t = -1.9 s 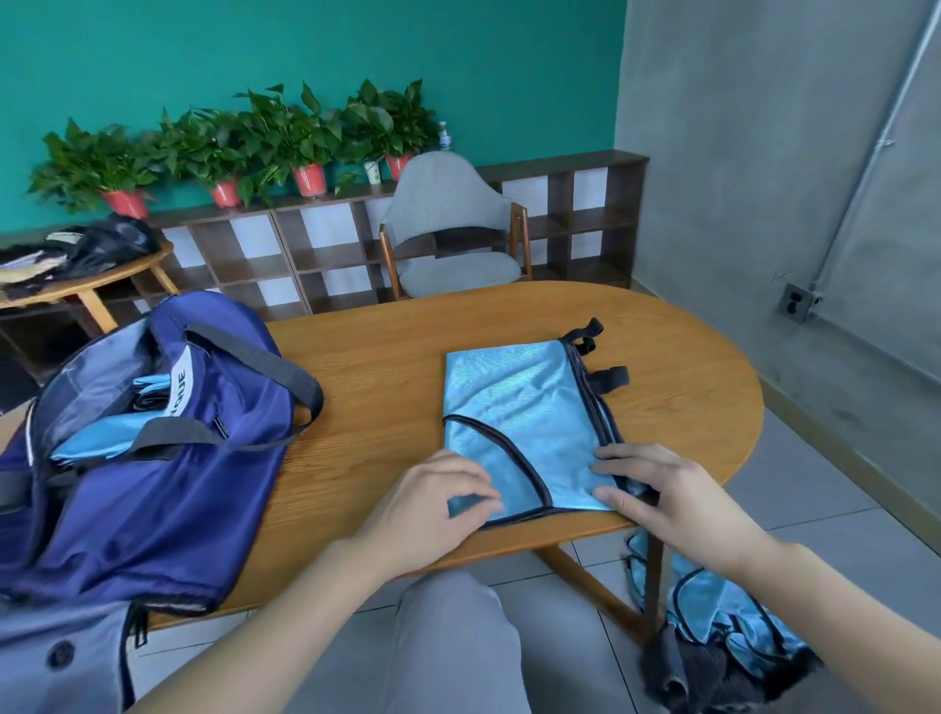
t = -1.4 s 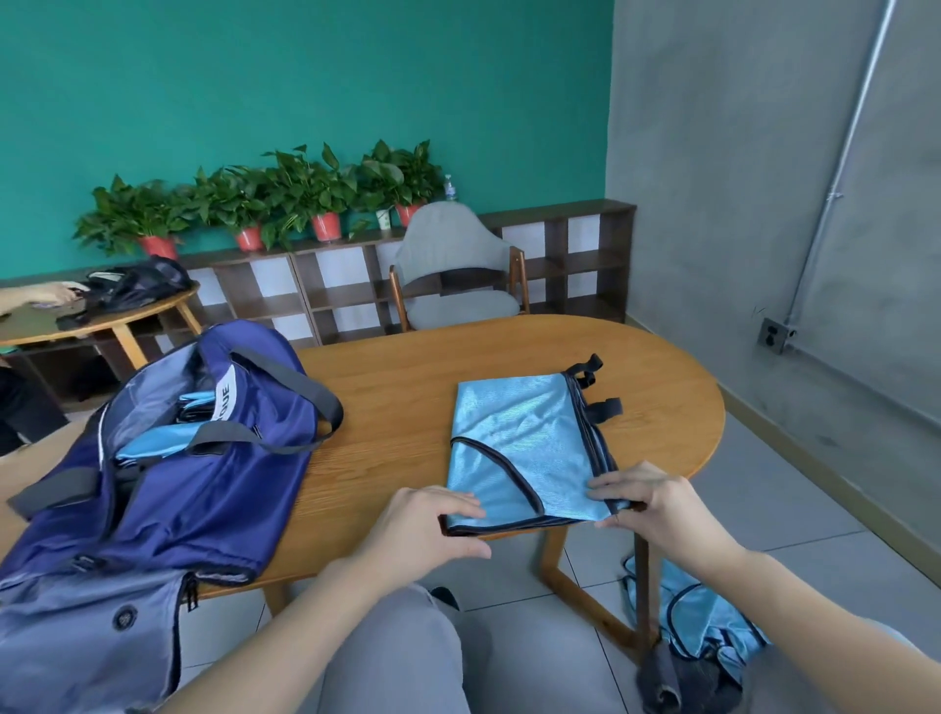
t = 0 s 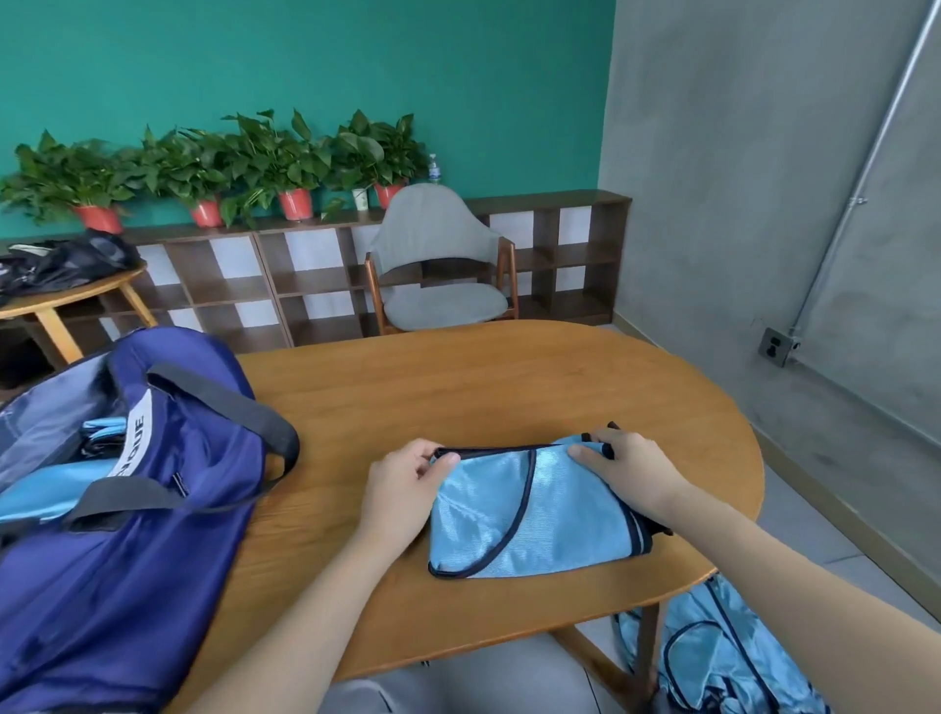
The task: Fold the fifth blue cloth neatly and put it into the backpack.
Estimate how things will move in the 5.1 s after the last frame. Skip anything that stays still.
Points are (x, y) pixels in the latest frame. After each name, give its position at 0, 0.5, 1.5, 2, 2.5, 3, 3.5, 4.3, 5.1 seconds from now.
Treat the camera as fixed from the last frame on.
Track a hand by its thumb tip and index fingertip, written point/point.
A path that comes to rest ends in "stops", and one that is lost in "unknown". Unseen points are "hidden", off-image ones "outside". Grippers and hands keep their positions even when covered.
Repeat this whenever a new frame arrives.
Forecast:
light blue satin vest with black trim: (535, 509) (537, 488) (530, 465) (523, 458) (511, 456) (509, 497) (512, 503) (518, 486) (521, 478)
left hand: (453, 457)/(449, 466) (454, 470)/(471, 456) (464, 483)/(490, 483) (482, 489)/(493, 495) (484, 480)/(485, 485) (467, 461)/(468, 473) (463, 466)/(461, 468) (499, 490)/(474, 470) (513, 504)/(520, 488)
right hand: (570, 445)/(583, 435) (559, 433)/(580, 434) (549, 448)/(548, 428) (535, 527)/(536, 521) (537, 537)/(539, 478) (557, 483)/(552, 488) (548, 469)/(558, 483) (524, 472)/(566, 452) (532, 483)/(564, 500)

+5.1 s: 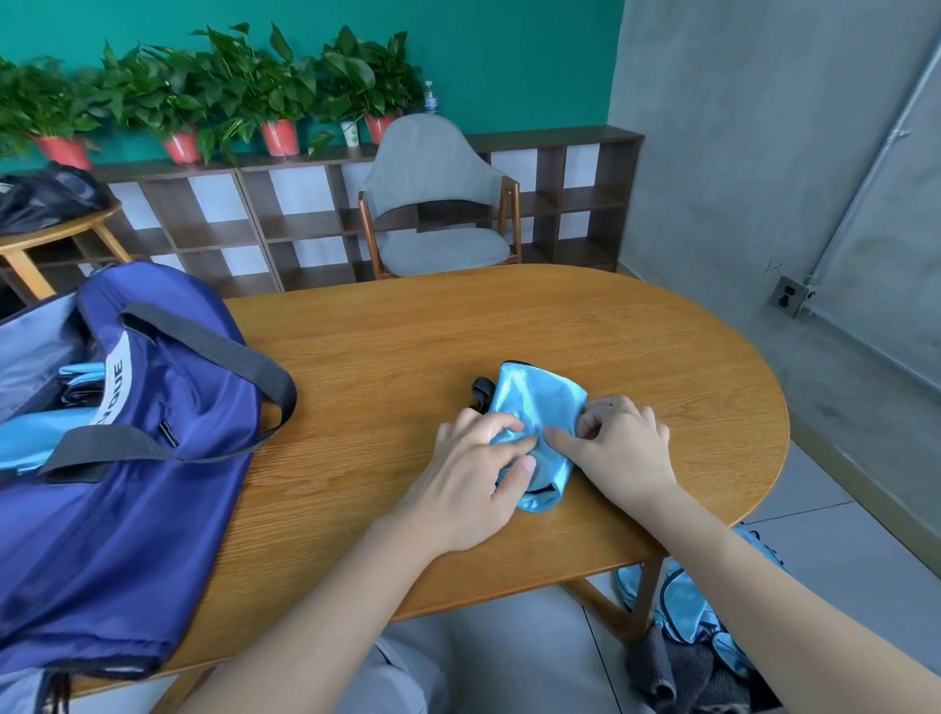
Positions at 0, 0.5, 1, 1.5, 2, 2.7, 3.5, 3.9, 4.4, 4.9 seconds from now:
light blue satin vest with black trim: (535, 427) (533, 477) (541, 505) (498, 439) (222, 458) (8, 304) (17, 336) (60, 346) (68, 302) (119, 314)
left hand: (528, 455)/(534, 437) (501, 436)/(508, 418) (500, 462)/(519, 451) (457, 425)/(472, 393) (194, 443)/(205, 395) (12, 338)/(38, 298) (51, 362)/(47, 318) (59, 375)/(69, 323) (103, 332)/(119, 285) (139, 332)/(126, 301)
right hand: (546, 432)/(580, 450) (539, 459)/(556, 442) (542, 471)/(550, 463) (548, 427)/(541, 413) (324, 438)/(323, 408) (74, 339)/(66, 303) (55, 367)/(70, 381) (93, 356)/(157, 348) (53, 323)/(151, 248) (128, 324)/(184, 245)

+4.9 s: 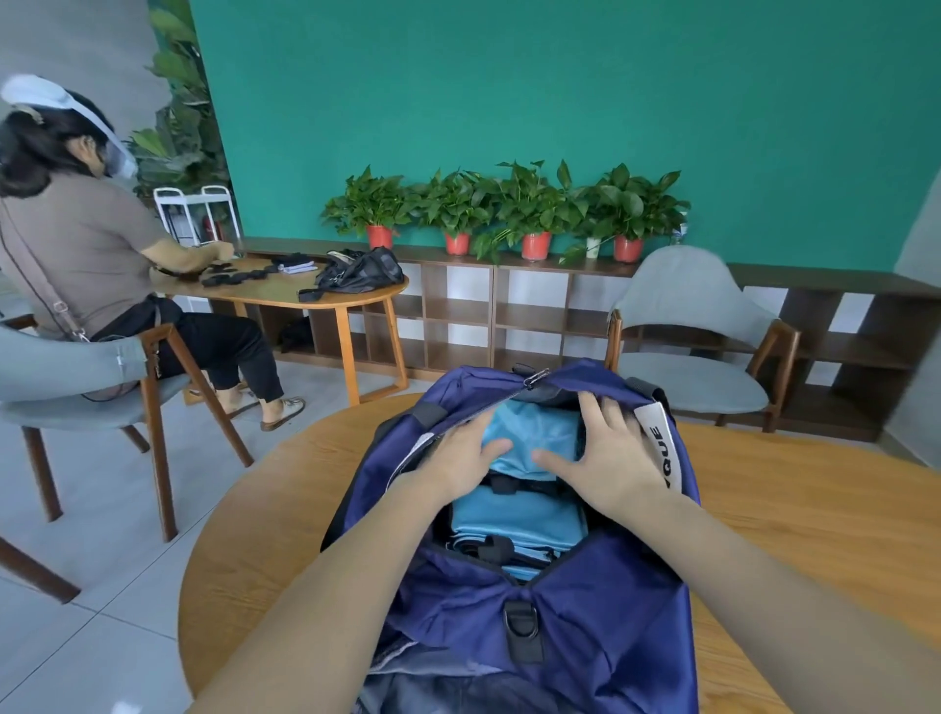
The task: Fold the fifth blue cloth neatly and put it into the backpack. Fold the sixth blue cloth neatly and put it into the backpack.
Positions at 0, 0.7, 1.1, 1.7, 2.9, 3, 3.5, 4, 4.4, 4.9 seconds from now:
light blue satin vest with black trim: (531, 439) (540, 430) (546, 422) (537, 394) (532, 449) (544, 452) (602, 498) hidden hidden hidden
navy blue duffel backpack: (518, 542) (518, 542) (545, 516) (520, 475) (517, 556) stops
left hand: (504, 441)/(491, 406) (533, 439)/(510, 388) (535, 433)/(501, 412) (468, 443)/(486, 362) (513, 457)/(513, 421) (522, 460)/(524, 425) outside/(932, 484) outside outside outside
right hand: (533, 449)/(581, 383) (535, 478)/(569, 389) (533, 443)/(571, 360) (594, 437)/(599, 351) (548, 457)/(553, 439) (559, 462)/(557, 434) outside outside outside outside

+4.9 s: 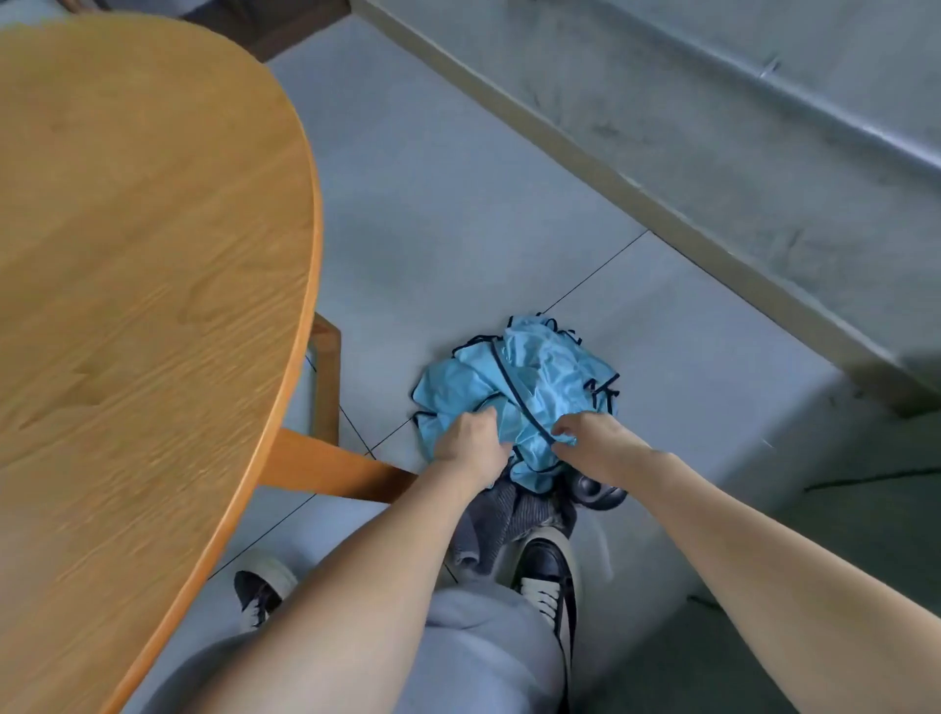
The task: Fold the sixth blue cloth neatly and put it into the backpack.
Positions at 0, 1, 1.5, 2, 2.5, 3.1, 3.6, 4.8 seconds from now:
light blue satin vest with black trim: (515, 390) (513, 395) (520, 412) (558, 410) (545, 359) hidden hidden outside
left hand: (511, 438)/(493, 423) (494, 450)/(482, 430) (530, 404)/(540, 344) (602, 330)/(589, 331) (478, 42)/(469, 16) unknown
right hand: (558, 442)/(554, 434) (556, 446)/(543, 435) (602, 411)/(566, 382) (627, 369)/(640, 335) outside unknown

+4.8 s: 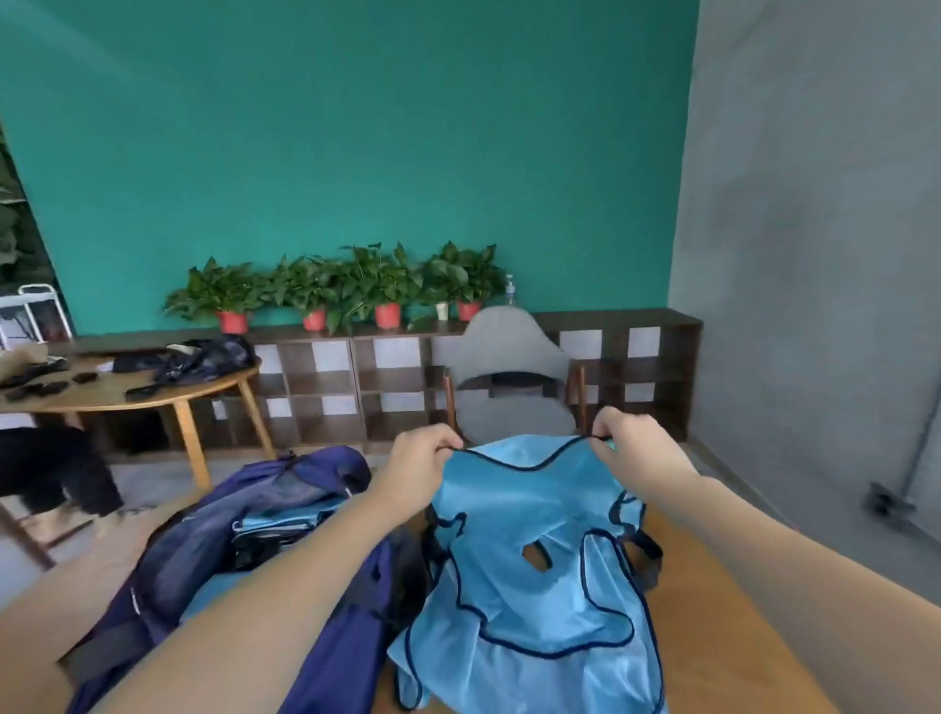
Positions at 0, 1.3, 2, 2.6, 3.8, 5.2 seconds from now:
light blue satin vest with black trim: (532, 567) (521, 605) (529, 613) (537, 631) (541, 638) (566, 661)
navy blue duffel backpack: (243, 589) (218, 640) (174, 687) stops
left hand: (441, 448)/(457, 449) (389, 611)/(386, 573) (476, 597)/(480, 586) (401, 579)/(419, 569) (477, 632)/(483, 606) (418, 672)/(441, 691)
right hand: (596, 437)/(603, 442) (600, 632)/(603, 619) (602, 641)/(595, 628) (716, 595)/(703, 580) (598, 625)/(589, 611) (738, 707)/(697, 699)

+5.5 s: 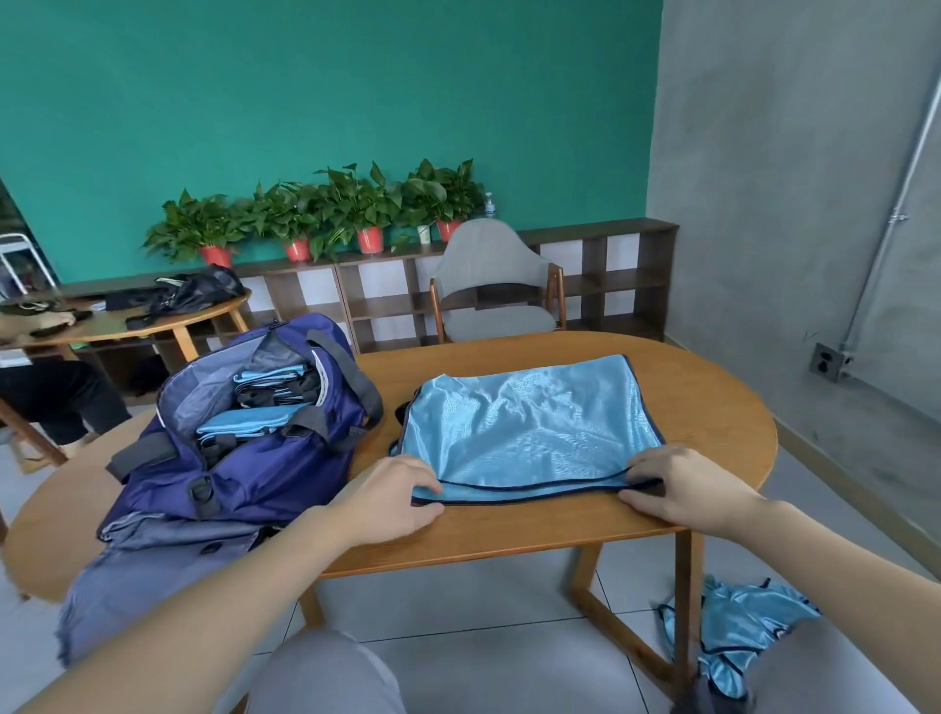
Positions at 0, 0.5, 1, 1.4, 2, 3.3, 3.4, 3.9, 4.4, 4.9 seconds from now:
light blue satin vest with black trim: (526, 428) (522, 426) (528, 424) (515, 397) (535, 160) (524, 131) (526, 135) (515, 190) (495, 140) (486, 175)
left hand: (443, 504)/(444, 489) (447, 498)/(444, 486) (419, 459)/(430, 452) (386, 296)/(395, 290) outside outside outside outside outside (311, 109)/(322, 107)
right hand: (625, 492)/(622, 486) (636, 475)/(638, 477) (651, 466)/(645, 464) (677, 313)/(661, 305) outside outside outside outside outside (647, 63)/(654, 75)

